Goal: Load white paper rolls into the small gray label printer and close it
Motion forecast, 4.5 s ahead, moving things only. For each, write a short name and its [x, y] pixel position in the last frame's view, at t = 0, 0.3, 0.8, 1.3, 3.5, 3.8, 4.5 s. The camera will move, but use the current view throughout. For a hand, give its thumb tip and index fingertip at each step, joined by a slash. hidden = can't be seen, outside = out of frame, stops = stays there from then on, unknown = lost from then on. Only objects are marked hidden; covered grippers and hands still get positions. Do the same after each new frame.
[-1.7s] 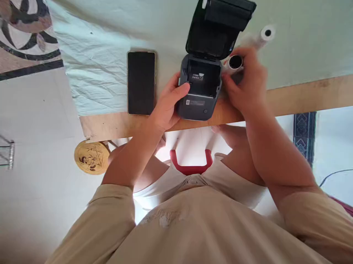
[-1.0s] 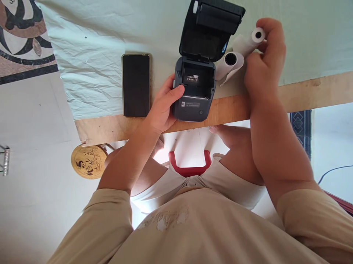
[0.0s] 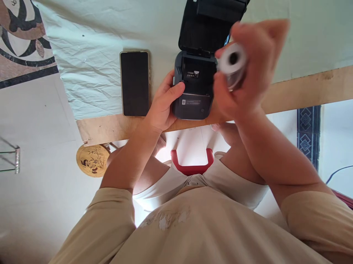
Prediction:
long white paper roll with narrow core: [216, 59] [201, 70] [194, 82] [194, 86] [189, 111] stops
left hand: [186, 82]/[188, 68] [187, 83]/[188, 69] [183, 80]/[185, 71] [192, 97]/[184, 67] [171, 84]/[175, 79] [174, 80]/[178, 81] [162, 69]/[187, 69]

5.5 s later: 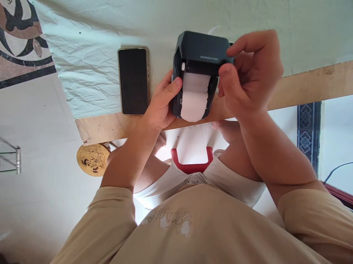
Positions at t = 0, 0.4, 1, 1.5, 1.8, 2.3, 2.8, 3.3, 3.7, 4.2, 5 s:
small gray label printer: [197, 76] [198, 77] [200, 81] [194, 75] [196, 75] [195, 76] [191, 73] [189, 76] [190, 75] stops
long white paper roll with narrow core: [196, 85] [198, 81] [201, 85] [282, 33] [305, 33] [268, 44] [262, 43] stops
left hand: [181, 72]/[197, 72] [184, 76]/[193, 72] [187, 80]/[197, 75] [175, 71]/[195, 74] [176, 71]/[192, 74] [178, 72]/[192, 74] [171, 69]/[190, 73] [172, 71]/[185, 73] [173, 71]/[187, 74] [171, 71]/[188, 75] [172, 70]/[190, 74]
right hand: [221, 73]/[227, 60] [228, 61]/[227, 66] [208, 95]/[205, 80] [271, 48]/[274, 32] [288, 31]/[293, 34] [263, 61]/[269, 24] [219, 76]/[218, 35] [231, 67]/[240, 32] [229, 52]/[239, 32] [236, 53]/[232, 42] [227, 53]/[230, 35]

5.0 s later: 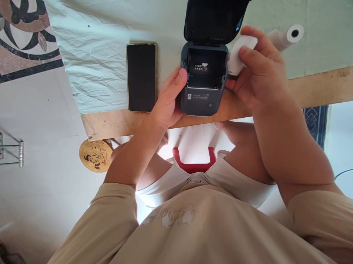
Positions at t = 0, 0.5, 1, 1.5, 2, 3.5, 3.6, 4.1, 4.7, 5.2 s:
small gray label printer: [204, 71] [207, 73] [205, 72] [205, 71] [211, 71] [208, 77] [208, 76] [205, 75] [206, 74] [205, 76]
short white paper roll with wide black core: [242, 55] [259, 38] [207, 75] [209, 82] [212, 85] [205, 103] [205, 101] [202, 100] [209, 76] [207, 82]
left hand: [184, 66]/[202, 70] [194, 70]/[203, 69] [196, 73]/[202, 69] [207, 87]/[198, 62] [208, 96]/[197, 55] [193, 65]/[204, 62] [185, 62]/[202, 69] [180, 67]/[193, 73] [185, 66]/[199, 71] [192, 72]/[202, 72]
right hand: [242, 49]/[245, 32] [235, 59]/outside [216, 74]/[216, 77] [206, 107]/[206, 103] [262, 38]/[254, 16] [217, 84]/[218, 41] [217, 81]/[219, 38] [213, 99]/[222, 32] [252, 17]/[253, 34] [211, 84]/[206, 71]

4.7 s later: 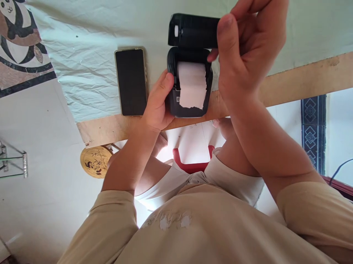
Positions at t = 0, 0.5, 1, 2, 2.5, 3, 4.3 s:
long white paper roll with narrow core: [264, 35] [264, 35] [264, 35] [259, 39] [282, 19] [263, 29] [193, 80]
short white paper roll with wide black core: [192, 77] [193, 82] [243, 39] [224, 54] stops
left hand: [170, 69]/[184, 73] [177, 74]/[188, 73] [169, 70]/[186, 72] [173, 68]/[189, 71] [173, 68]/[189, 71] [175, 69]/[190, 70] [191, 87]/[182, 59]
right hand: [225, 17]/[229, 33] [199, 84]/[192, 72] [245, 35]/[238, 33] [249, 59]/[265, 16] [277, 41]/outside [234, 63]/outside [194, 96]/[197, 100]

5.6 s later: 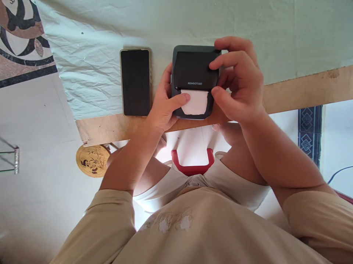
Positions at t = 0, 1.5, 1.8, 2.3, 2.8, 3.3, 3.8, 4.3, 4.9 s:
small gray label printer: [195, 80] [192, 81] [186, 77] [198, 86] [202, 79] [204, 82] [205, 80] [203, 76] [191, 71]
long white paper roll with narrow core: [194, 101] [190, 110] [185, 104] [195, 113] [201, 89] [205, 88] [234, 79] [294, 49] [275, 49]
left hand: [192, 94]/[183, 63] [181, 82]/[185, 71] [156, 66]/[184, 70] [175, 74]/[189, 80] [183, 77]/[200, 74] [189, 80]/[202, 73] [189, 77]/[201, 77] [180, 71]/[200, 71] [174, 73]/[187, 74]
right hand: [215, 91]/[210, 73] [204, 94]/[215, 39] [252, 70]/[246, 49] [205, 98]/[204, 68] [228, 75]/[233, 74] [214, 85]/[207, 81] [233, 95]/[240, 68] [263, 61]/[273, 56] [255, 64]/[294, 15]

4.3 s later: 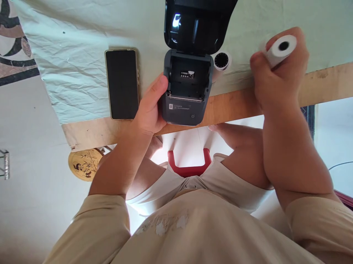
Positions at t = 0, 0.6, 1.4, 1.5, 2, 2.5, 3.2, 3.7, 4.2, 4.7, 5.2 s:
small gray label printer: [187, 79] [175, 74] [177, 76] [174, 76] [171, 60] stops
long white paper roll with narrow core: [279, 51] [259, 52] stops
short white paper roll with wide black core: [220, 64] [220, 64] [231, 60] [224, 64] [191, 78] [197, 85] [207, 83] [201, 97] [183, 82] [190, 93] [194, 101]
left hand: [164, 74]/[186, 74] [159, 76]/[173, 77] [165, 74]/[170, 78] [168, 77]/[166, 77] [192, 99]/[199, 73] [186, 95]/[178, 89] [176, 110]/[177, 106] [200, 109]/[207, 98] [194, 98]/[194, 68] [198, 127]/[206, 74] [216, 131]/[205, 82]
right hand: [251, 62]/[261, 57] [243, 66]/[279, 16] [230, 62]/[243, 36] [236, 61]/[236, 41] [210, 73]/[206, 74] [203, 87]/[201, 71] [210, 74]/[209, 68] [210, 85]/[207, 92] [224, 94]/[198, 86] [209, 81]/[217, 90] [200, 91]/[201, 86]

